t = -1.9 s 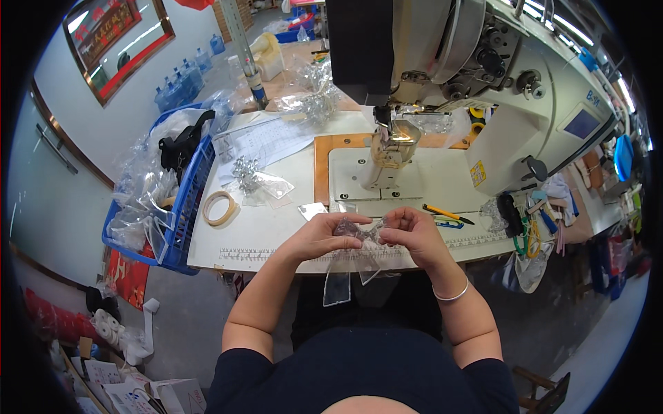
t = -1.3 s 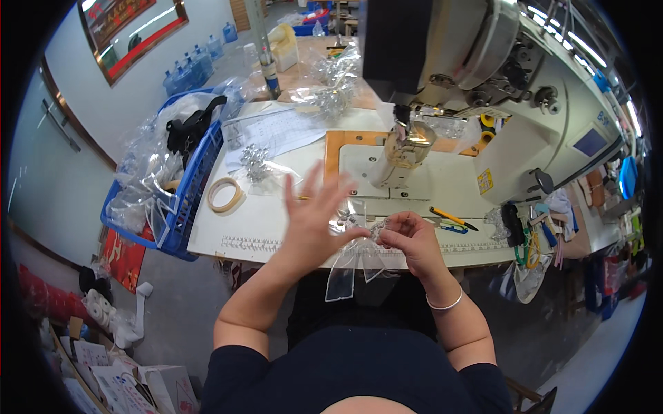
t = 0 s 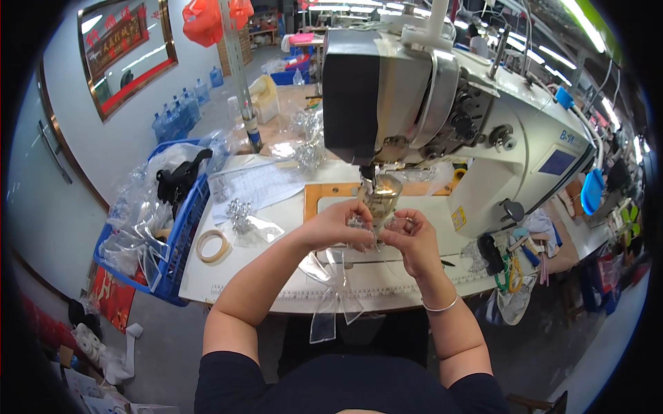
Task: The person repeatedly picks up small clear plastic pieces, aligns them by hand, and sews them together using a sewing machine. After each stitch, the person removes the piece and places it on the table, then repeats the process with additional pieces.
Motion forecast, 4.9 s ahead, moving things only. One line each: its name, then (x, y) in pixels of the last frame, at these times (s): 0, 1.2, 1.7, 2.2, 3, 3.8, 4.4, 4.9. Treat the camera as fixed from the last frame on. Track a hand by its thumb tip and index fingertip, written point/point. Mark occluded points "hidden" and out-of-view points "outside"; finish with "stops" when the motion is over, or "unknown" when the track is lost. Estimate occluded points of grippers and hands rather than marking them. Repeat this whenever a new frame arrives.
clear plastic bow piece with silver ornament: (371, 226) (371, 194) (373, 196) (371, 193) (276, 217) (331, 283) (351, 293) (356, 297)
small thread snips: hidden hidden hidden hidden (423, 270) (349, 274) (370, 285) (368, 288)
left hand: (371, 237)/(369, 225) (359, 188)/(359, 193) (365, 191)/(362, 190) (361, 189)/(366, 180) (277, 219)/(280, 208) (330, 291)/(331, 272) (331, 302)/(335, 303) (336, 307)/(340, 308)
right hand: (382, 234)/(395, 215) (384, 184)/(382, 182) (383, 181)/(380, 182) (381, 181)/(380, 186) (426, 271)/(428, 262) (353, 280)/(356, 266) (380, 294)/(379, 283) (373, 293)/(375, 288)

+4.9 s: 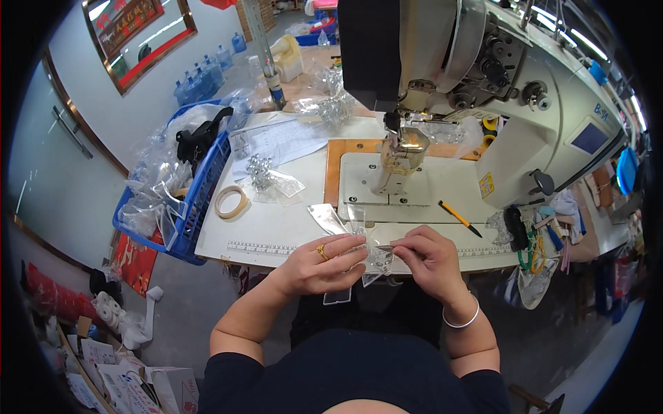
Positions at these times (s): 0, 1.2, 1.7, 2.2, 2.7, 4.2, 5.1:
clear plastic bow piece with silver ornament: (374, 256) (344, 235) (215, 163) (251, 156) stops
small thread snips: (388, 247) (409, 226) (468, 232) (482, 228) hidden (478, 218) (478, 218)
left hand: (353, 266)/(357, 267) (339, 227)/(344, 220) (228, 164)/(226, 158) (249, 171)/(262, 156) (349, 251)/(346, 227) (342, 251)/(336, 252) (299, 233)/(304, 225)
right hand: (393, 254)/(396, 248) (399, 232)/(395, 228) (464, 233)/(468, 227) (478, 229)/(485, 223) (442, 155)/(452, 148) (372, 242)/(364, 231) (453, 161)/(452, 158)

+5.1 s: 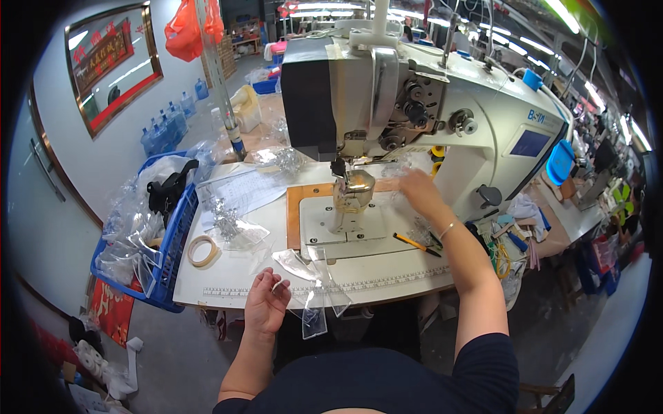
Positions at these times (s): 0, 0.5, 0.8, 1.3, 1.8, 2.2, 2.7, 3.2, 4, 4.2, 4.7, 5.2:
clear plastic bow piece with silver ornament: hidden (355, 248) (340, 257) (344, 255) (337, 260) (338, 262) (342, 266) (343, 263) (344, 263) (345, 262) (349, 258) (345, 256)
left hand: (267, 276)/(270, 268) (323, 272)/(326, 264) (330, 265)/(331, 265) (328, 267)/(334, 262) (332, 270)/(333, 271) (332, 272)/(331, 270) (332, 270)/(334, 269) (334, 269)/(333, 266) (336, 268)/(333, 267) (336, 267)/(334, 266) (342, 264)/(342, 261) (342, 268)/(341, 265)
right hand: (404, 193)/(403, 190) (355, 250)/(352, 242) (348, 261)/(342, 243) (345, 253)/(348, 253) (340, 256)/(339, 262) (342, 255)/(341, 248) (346, 249)/(343, 252) (357, 248)/(350, 250) (356, 252)/(355, 253) (350, 261)/(352, 250) (349, 265)/(354, 249) (359, 248)/(358, 253)

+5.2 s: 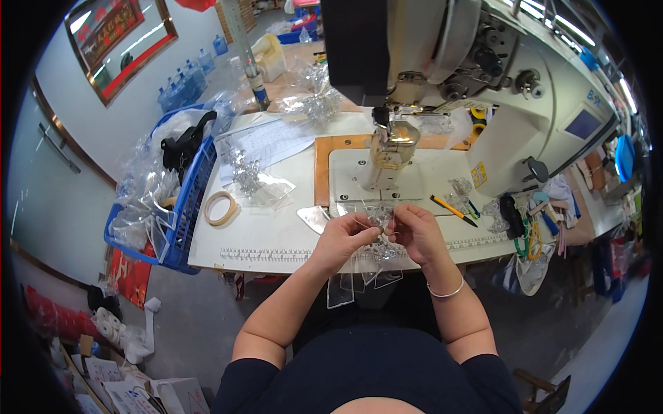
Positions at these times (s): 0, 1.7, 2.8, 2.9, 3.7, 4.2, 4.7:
clear plastic bow piece with silver ornament: (380, 217) (364, 207) (355, 201) (354, 201) (357, 201) (356, 202) (354, 233)
left hand: (376, 230)/(374, 226) (367, 220)/(353, 193) (362, 217)/(352, 196) (361, 215)/(350, 197) (360, 216)/(349, 193) (364, 218)/(353, 194) (355, 257)/(348, 221)
right hand: (396, 210)/(394, 215) (385, 207)/(379, 203) (363, 202)/(365, 198) (363, 201)/(363, 196) (378, 186)/(370, 189) (369, 207)/(369, 193) (368, 229)/(364, 220)

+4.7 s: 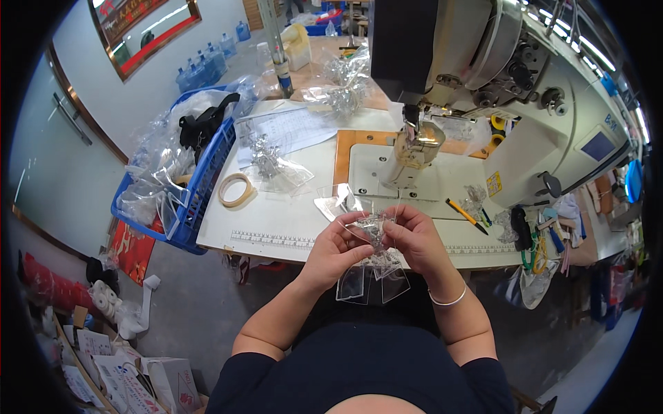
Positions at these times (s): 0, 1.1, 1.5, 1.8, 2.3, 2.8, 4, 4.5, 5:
left hand: (371, 250)/(367, 214) (367, 243)/(362, 212) (366, 245)/(361, 213) (367, 247)/(362, 215) (372, 244)/(363, 218) (371, 239)/(362, 216) stops
right hand: (387, 224)/(383, 214) (384, 241)/(390, 221) (383, 241)/(391, 220) (384, 242)/(391, 221) (380, 244)/(387, 223) (385, 237)/(389, 222) (396, 210)/(384, 215) (397, 216)/(384, 215) (382, 226)/(381, 215)

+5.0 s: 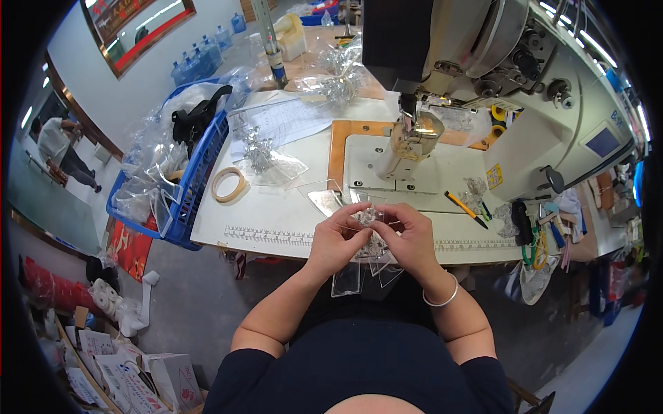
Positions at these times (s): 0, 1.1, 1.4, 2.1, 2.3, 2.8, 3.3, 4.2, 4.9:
clear plastic bow piece with silver ornament: (369, 216) (373, 211) (382, 213) (378, 217) (378, 214) (379, 222) (390, 227) (399, 230) (393, 231)
left hand: (370, 233)/(368, 205) (368, 233)/(371, 195) (373, 233)/(381, 197) (377, 229)/(377, 212) (374, 227)/(373, 212) (379, 236)/(374, 216) (389, 245)/(391, 218) (395, 252)/(403, 219) (391, 244)/(398, 223)
right hand: (379, 221)/(378, 209) (394, 214)/(387, 205) (399, 211)/(393, 205) (391, 207)/(389, 207) (397, 204)/(389, 204) (381, 231)/(386, 218) (397, 232)/(399, 230) (401, 236)/(411, 234) (407, 231)/(401, 232)

